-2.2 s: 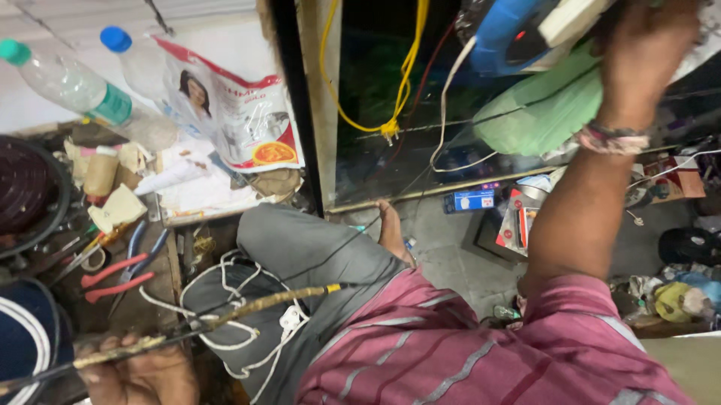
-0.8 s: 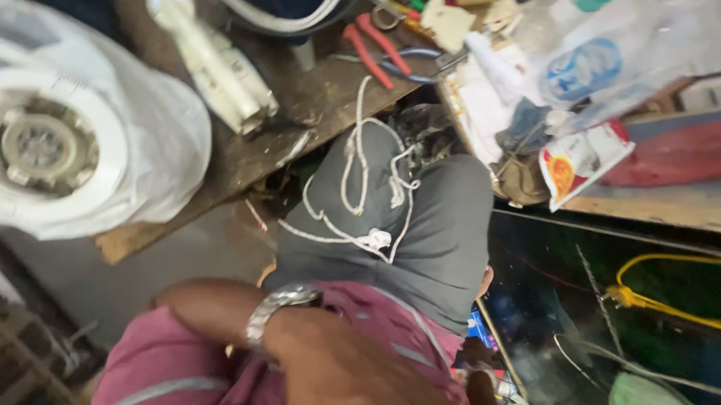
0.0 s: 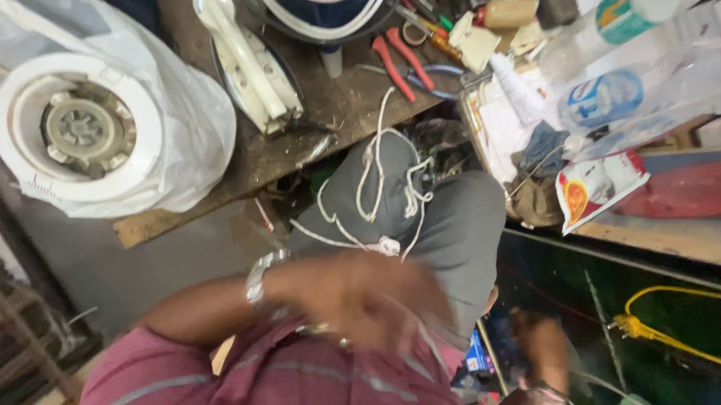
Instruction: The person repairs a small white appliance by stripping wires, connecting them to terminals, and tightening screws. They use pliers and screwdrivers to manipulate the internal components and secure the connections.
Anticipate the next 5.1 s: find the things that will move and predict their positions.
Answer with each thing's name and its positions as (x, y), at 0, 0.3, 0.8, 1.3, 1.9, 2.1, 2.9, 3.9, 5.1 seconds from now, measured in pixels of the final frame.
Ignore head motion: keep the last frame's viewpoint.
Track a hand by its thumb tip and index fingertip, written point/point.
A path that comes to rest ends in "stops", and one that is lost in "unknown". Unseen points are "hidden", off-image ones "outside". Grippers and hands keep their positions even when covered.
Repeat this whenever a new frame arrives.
short taped cord stub: (320, 147) (330, 145) (345, 140) (348, 150) (349, 153) (357, 155) (359, 153) (351, 164) (348, 159)
left hand: (396, 304)/(417, 292) (328, 168)/(327, 147) (334, 173)/(333, 164) (316, 126)/(324, 134) (317, 123)/(318, 136) (316, 123)/(319, 135) (322, 131)/(324, 139) (328, 150)/(333, 145) (325, 146)/(327, 148)
right hand: (514, 315)/(513, 322) (476, 213)/(483, 204) (337, 149)/(340, 129) (343, 161)/(344, 144) (359, 158)/(352, 154) (366, 168)/(363, 155) (381, 173)/(383, 171) (371, 180)/(371, 181) (358, 175)/(362, 150)

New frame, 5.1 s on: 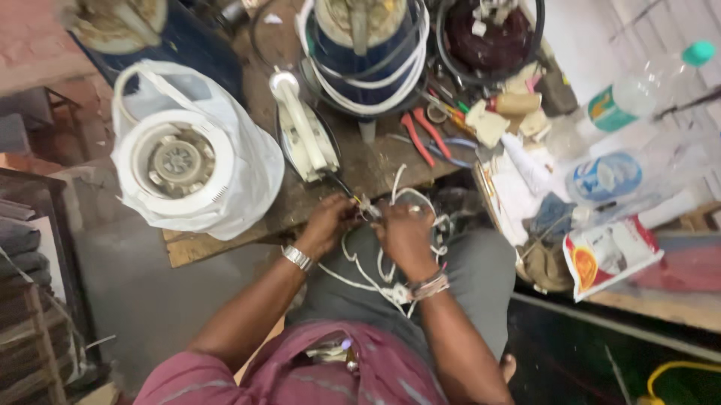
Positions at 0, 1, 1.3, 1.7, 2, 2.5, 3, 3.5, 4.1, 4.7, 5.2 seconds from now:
red-handled pliers: (421, 132) (421, 132) (421, 130) (423, 135) (437, 201) (349, 249) (341, 241) (343, 254) (357, 270) (429, 150) (415, 132)
short taped cord stub: (370, 211) (365, 227) (345, 240) (337, 221) (320, 215) (307, 204) (307, 212) (318, 201) (403, 122) (389, 119) hidden
left hand: (351, 200)/(353, 201) (353, 199)/(358, 200) (346, 215)/(350, 214) (336, 227)/(332, 220) (327, 218)/(320, 205) (311, 208)/(307, 198) (310, 215)/(309, 203) (314, 204)/(310, 206) (380, 140)/(375, 126) (345, 203)/(346, 201) (349, 199)/(350, 203)
right hand: (377, 226)/(382, 205) (384, 207)/(391, 203) (418, 160)/(432, 142) (426, 150)/(430, 152) (432, 229)/(426, 217) (352, 258)/(339, 248) (335, 244)/(335, 247) (345, 259)/(334, 256) (350, 274)/(339, 271) (426, 178)/(435, 148) (380, 184)/(383, 175)

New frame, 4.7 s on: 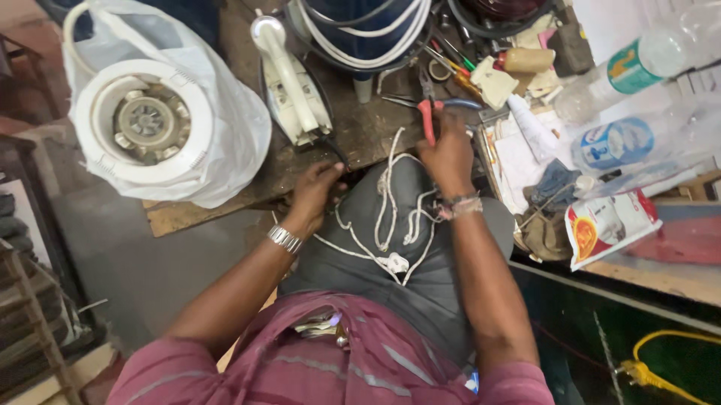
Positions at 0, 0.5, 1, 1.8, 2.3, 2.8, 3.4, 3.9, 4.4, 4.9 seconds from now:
red-handled pliers: (429, 110) (414, 91) stops
black rubber cord sleeve: (333, 150) (328, 148) (330, 148) (339, 171) (402, 225) (395, 133) (371, 112) stops
left hand: (338, 168)/(339, 165) (342, 164)/(344, 168) (331, 164)/(335, 165) (322, 137)/(332, 136) (317, 134)/(327, 132) (332, 164)/(338, 159) (336, 152)/(341, 153) (332, 170)/(333, 163) (361, 241)/(362, 232) (405, 296)/(418, 226)
right hand: (425, 142)/(435, 109) (376, 148)/(379, 137) (332, 153)/(332, 144) (344, 184)/(342, 193) (403, 219)/(394, 225) (394, 152)/(395, 144) (354, 172)/(356, 168) (360, 198)/(374, 167) (367, 273)/(378, 234) (405, 295)/(409, 274)

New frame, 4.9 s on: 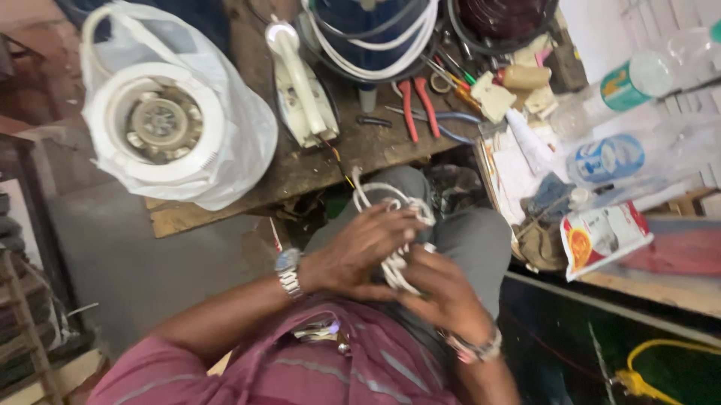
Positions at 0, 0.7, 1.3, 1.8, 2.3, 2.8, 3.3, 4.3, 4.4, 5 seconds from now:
white electric clothes iron: (304, 92) (304, 92) (307, 91) (307, 95) (358, 144) (353, 122) (335, 128) (335, 96) stops
white power cord with plug: (394, 231) (297, 51) outside stops
amber-handled screwdriver: (460, 90) (460, 90) (460, 90) (460, 90) (460, 90) (460, 90) (460, 90) (460, 90) (460, 85) (478, 130)
yellow and black wire piece: (342, 166) (342, 166) (346, 168) (342, 175) (375, 154) (415, 128) (384, 155) (384, 102) (387, 99) (389, 98)
right hand: (405, 300)/(408, 279) (413, 205)/(435, 175) (401, 207)/(406, 192) (397, 212)/(400, 195) (348, 184)/(388, 137) (366, 169)/(393, 125) (354, 162)/(364, 119) (470, 94)/(471, 85) (469, 99)/(474, 86) (490, 122)/(495, 123)

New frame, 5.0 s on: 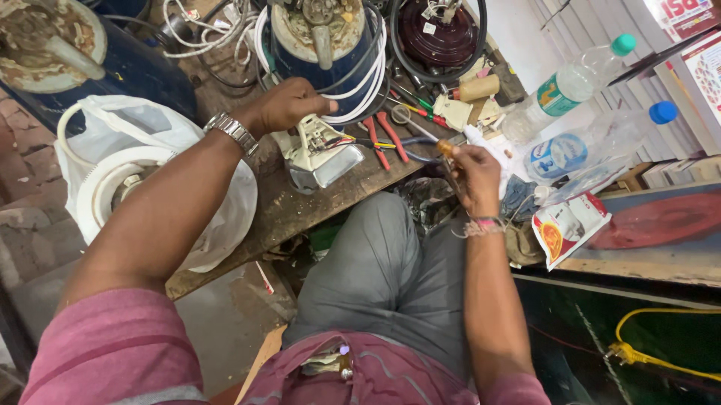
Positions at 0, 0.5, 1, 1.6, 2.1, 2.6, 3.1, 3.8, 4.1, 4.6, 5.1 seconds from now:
amber-handled screwdriver: (446, 151) (536, 157) (407, 137) (383, 128) (348, 108) (333, 135) (340, 109) (337, 102) (340, 102) (359, 84) (358, 83)
left hand: (333, 107)/(295, 120) (338, 104)/(298, 118) (340, 104)/(298, 121) (340, 104)/(299, 121) (337, 106)/(317, 128) (337, 110)/(326, 120) (340, 110)/(340, 119) (338, 105)/(320, 122) (339, 109)/(321, 121) (339, 101)/(307, 123) (336, 95)/(323, 118)
right hand: (457, 145)/(461, 145) (536, 160)/(621, 146) (390, 152)/(418, 102) (342, 141)/(376, 82) (306, 125)/(359, 97) (321, 158)/(320, 120) (334, 56)/(311, 72) (330, 31)/(322, 73) (324, 53)/(321, 87) (349, 48)/(340, 48) (332, 45)/(321, 52)

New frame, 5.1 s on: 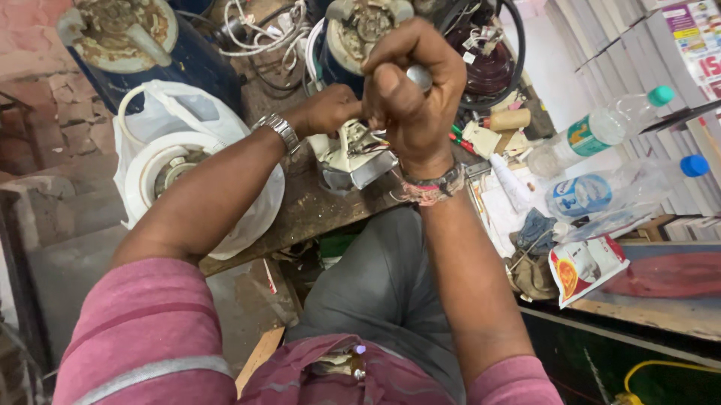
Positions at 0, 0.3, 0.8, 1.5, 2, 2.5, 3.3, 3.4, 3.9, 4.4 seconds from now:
amber-handled screwdriver: (400, 101) (387, 92) (378, 100) (392, 89) (419, 196) (405, 171) (432, 199) (431, 199) (422, 178) (419, 167)
yellow and black wire piece: hidden hidden hidden hidden (408, 157) (408, 156) (416, 135) (416, 134) (432, 129) hidden
left hand: (375, 109)/(358, 130) (376, 114)/(352, 124) (372, 114)/(355, 127) (371, 121)/(370, 116) (378, 114)/(339, 126) (380, 115)/(338, 127) (378, 119)/(334, 126) (377, 118)/(335, 127) (378, 122)/(339, 131) (378, 129)/(340, 135)
right hand: (396, 65)/(380, 70) (371, 46)/(367, 77) (394, 50)/(375, 70) (367, 93)/(380, 107) (394, 188)/(399, 177) (379, 158)/(382, 160) (426, 162)/(426, 165) (425, 161)/(423, 164) (400, 168)/(407, 158) (394, 159)/(408, 161)

